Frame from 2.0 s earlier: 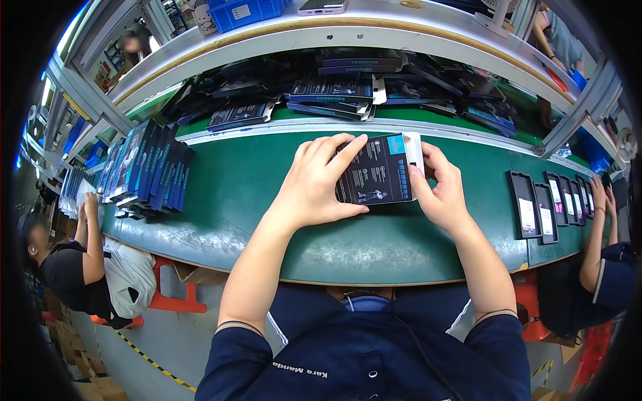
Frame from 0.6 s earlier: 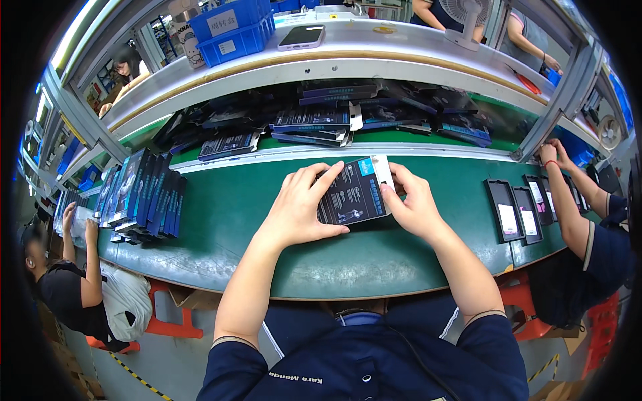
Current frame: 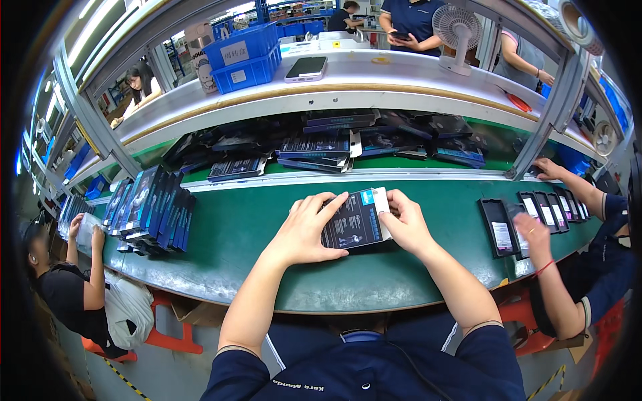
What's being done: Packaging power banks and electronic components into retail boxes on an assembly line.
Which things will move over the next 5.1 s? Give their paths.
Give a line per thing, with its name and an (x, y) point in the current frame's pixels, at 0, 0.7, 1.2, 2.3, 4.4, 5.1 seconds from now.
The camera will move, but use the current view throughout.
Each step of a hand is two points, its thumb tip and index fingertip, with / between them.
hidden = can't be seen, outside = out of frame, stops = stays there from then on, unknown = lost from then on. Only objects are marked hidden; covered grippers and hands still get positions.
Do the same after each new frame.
black and blue retail box: (347, 221) (318, 252) (322, 251) (389, 331) (384, 280) (380, 278)
black tray with foil bag: hidden (507, 230) (483, 249) (447, 271) hidden hidden
left hand: (341, 254)/(346, 194) (356, 275)/(359, 225) (349, 280)/(357, 230) (378, 312)/(376, 223) (364, 254)/(348, 250) (359, 243)/(342, 239)
right hand: (382, 213)/(378, 201) (452, 242)/(453, 239) (487, 265)/(492, 262) (480, 260)/(496, 215) (385, 255)/(392, 242) (372, 268)/(406, 251)

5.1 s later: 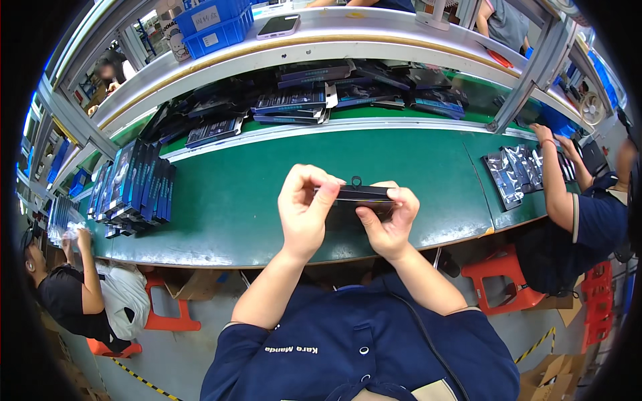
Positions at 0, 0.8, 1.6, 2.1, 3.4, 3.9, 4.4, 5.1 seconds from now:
black and blue retail box: (356, 197) (260, 185) (270, 199) stops
black and blue retail box: hidden hidden (355, 153) (384, 202) (388, 206) (375, 208) (271, 172) (243, 200)
black and blue retail box: hidden hidden hidden (332, 169) (332, 169) (332, 169) (332, 169) (360, 194)
black tray with foil bag: (503, 179) (503, 176) (481, 228) (452, 194) hidden hidden hidden hidden
black tray with foil bag: hidden hidden (521, 178) (521, 178) (521, 178) (521, 178) (489, 184) (467, 235)
left hand: (338, 185)/(321, 182) (281, 203)/(249, 173) (362, 177)/(372, 148) (381, 232)/(396, 178) (406, 234)/(358, 189) (365, 200)/(349, 194) (300, 207)/(262, 160) (367, 218)/(384, 170)
right hand: (353, 212)/(387, 192) (485, 181)/(499, 179) (494, 233)/(499, 234) (477, 198)/(486, 178) (412, 200)/(409, 164) (389, 210)/(419, 204) (450, 185)/(467, 174) (490, 233)/(490, 231)

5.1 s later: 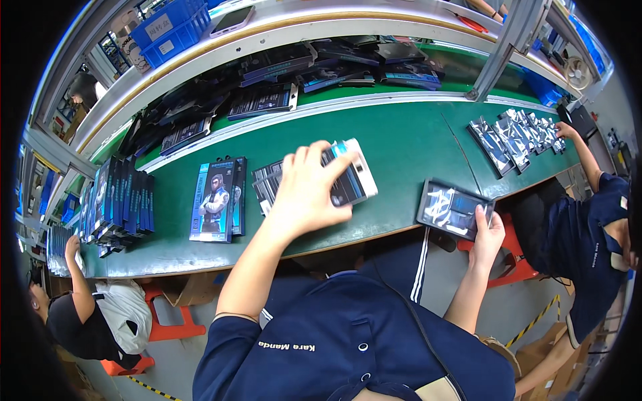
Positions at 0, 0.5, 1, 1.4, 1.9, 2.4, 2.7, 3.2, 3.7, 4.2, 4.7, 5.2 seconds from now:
black and blue retail box: (326, 180) (354, 225) (358, 216) (341, 191) (335, 195) (294, 191) (209, 203) (200, 207) stops
black and blue retail box: (271, 183) (271, 183) (271, 183) (271, 183) (271, 183) (271, 183) (271, 183) (332, 190) (345, 228) (337, 222) (342, 199) (335, 196)
black tray with foil bag: (454, 210) (423, 174) (379, 179) hidden hidden hidden hidden hidden hidden hidden hidden hidden
black tray with foil bag: (491, 146) (491, 146) (491, 146) (491, 146) (491, 146) (491, 146) (484, 151) (464, 178) (413, 167) (396, 187) hidden hidden
left hand: (342, 204)/(352, 151) (374, 250)/(363, 165) (392, 226)/(342, 137) (374, 210)/(320, 180) (332, 191)/(315, 186) (310, 226)/(277, 148) (247, 192)/(214, 163) (360, 214)/(357, 156) (359, 254)/(352, 165) (371, 239)/(351, 146) (362, 218)/(313, 182) (328, 193)/(307, 184)
right hand: (480, 205)/(479, 203) (457, 176)/(460, 165) (386, 183)/(397, 139) (376, 180)/(365, 146) (353, 192)/(383, 181) (405, 135)/(421, 113) (486, 166)/(495, 170) (489, 191)/(494, 176) (446, 176)/(465, 140) (408, 189)/(417, 121) (366, 186)/(373, 150) (354, 194)/(376, 184)

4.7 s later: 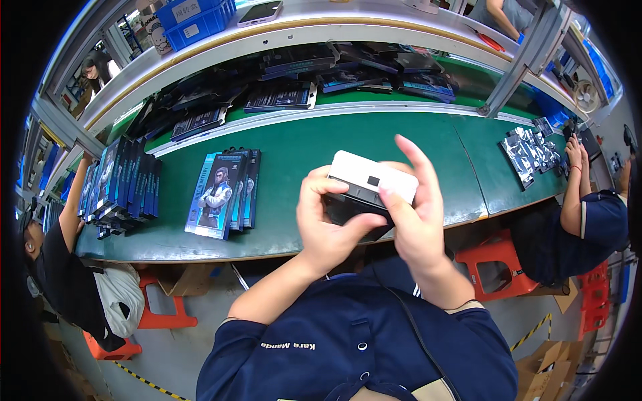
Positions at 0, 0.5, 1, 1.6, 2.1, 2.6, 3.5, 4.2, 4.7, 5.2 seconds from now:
black and blue retail box: (366, 198) (360, 195) (216, 162) (218, 185) stops
black and blue retail box: hidden hidden (354, 86) (320, 205) (344, 211) (376, 218) (355, 203) (356, 191) (354, 184) (284, 171)
black tray with foil bag: (518, 159) (518, 159) (518, 159) (518, 159) (500, 202) (416, 207) (405, 171) hidden hidden hidden
left hand: (378, 219)/(333, 180) (346, 192)/(328, 182) (253, 188)/(200, 141) (355, 238)/(354, 180) (367, 231)/(380, 188) (389, 248)/(390, 170) (386, 219)/(350, 119) (348, 185)/(319, 164) (343, 197)/(318, 165) (314, 207)/(270, 139)
right hand: (385, 189)/(393, 155) (371, 196)/(394, 187) (324, 110)/(335, 99) (447, 144)/(455, 140) (515, 207)/(519, 209) (441, 199)/(436, 191) (417, 184)/(421, 137) (375, 186)/(389, 173) (357, 188)/(387, 172) (275, 113)/(278, 91)

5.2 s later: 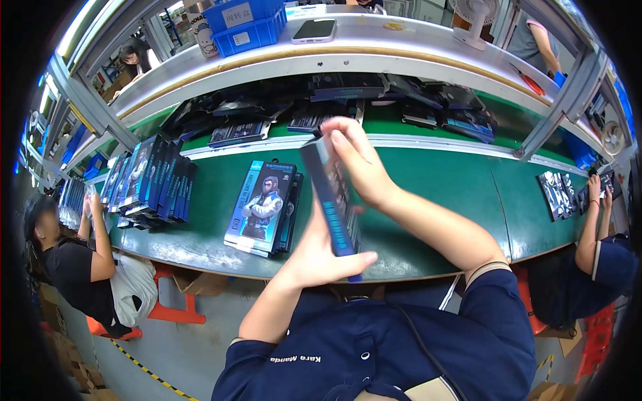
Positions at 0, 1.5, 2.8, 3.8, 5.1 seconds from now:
black and blue retail box: (333, 200) (429, 134) stops
black and blue retail box: hidden (402, 237) (399, 255) (390, 241) (248, 193)
black and blue retail box: hidden (372, 179) (372, 179) (372, 179) (377, 230)
black tray with foil bag: (553, 195) (538, 231) (471, 287) hidden hidden
left hand: (360, 244)/(325, 168) (408, 263)/(419, 218) (416, 262)/(391, 177) (375, 241)/(357, 223) (372, 260)/(381, 219)
right hand: (331, 141)/(336, 117) (542, 244)/(542, 255) (453, 231)/(475, 176) (388, 243)/(417, 235) (550, 208)/(558, 209)

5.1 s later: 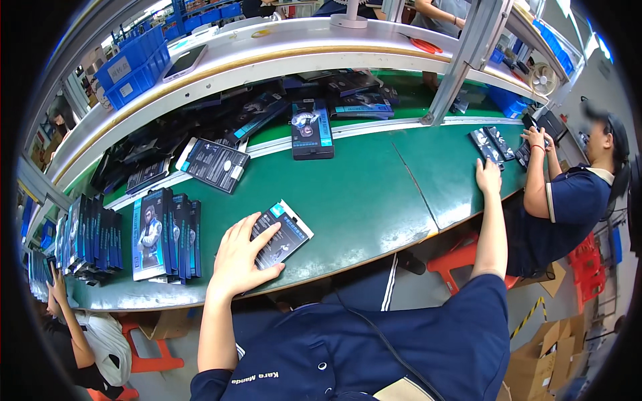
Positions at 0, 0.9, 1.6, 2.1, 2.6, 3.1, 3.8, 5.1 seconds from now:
black and blue retail box: (271, 239) (289, 262) (269, 262) (261, 242) (266, 242) (142, 225) (142, 234) (142, 234)
black and blue retail box: (214, 164) (214, 164) (214, 164) (214, 164) (214, 164) (215, 163) (250, 224) (258, 253)
black tray with foil bag: (485, 148) (342, 244) (277, 235) hidden hidden hidden hidden hidden
black tray with foil bag: (501, 142) (501, 142) (501, 142) (501, 142) (501, 142) (501, 142) (501, 142) (406, 245)
left hand: (279, 268)/(276, 226) (315, 289)/(286, 218) (316, 269)/(231, 195) (267, 244)/(232, 225) (261, 263)/(240, 221) (164, 243)/(134, 216) (263, 265)/(253, 234) (286, 273)/(287, 223)
right hand: (478, 162)/(488, 160) (372, 212)/(365, 209) (296, 233)/(294, 189) (278, 230)/(279, 213) (273, 241)/(296, 219) (234, 195)/(223, 159) (485, 163)/(499, 162) (432, 240)/(448, 224)

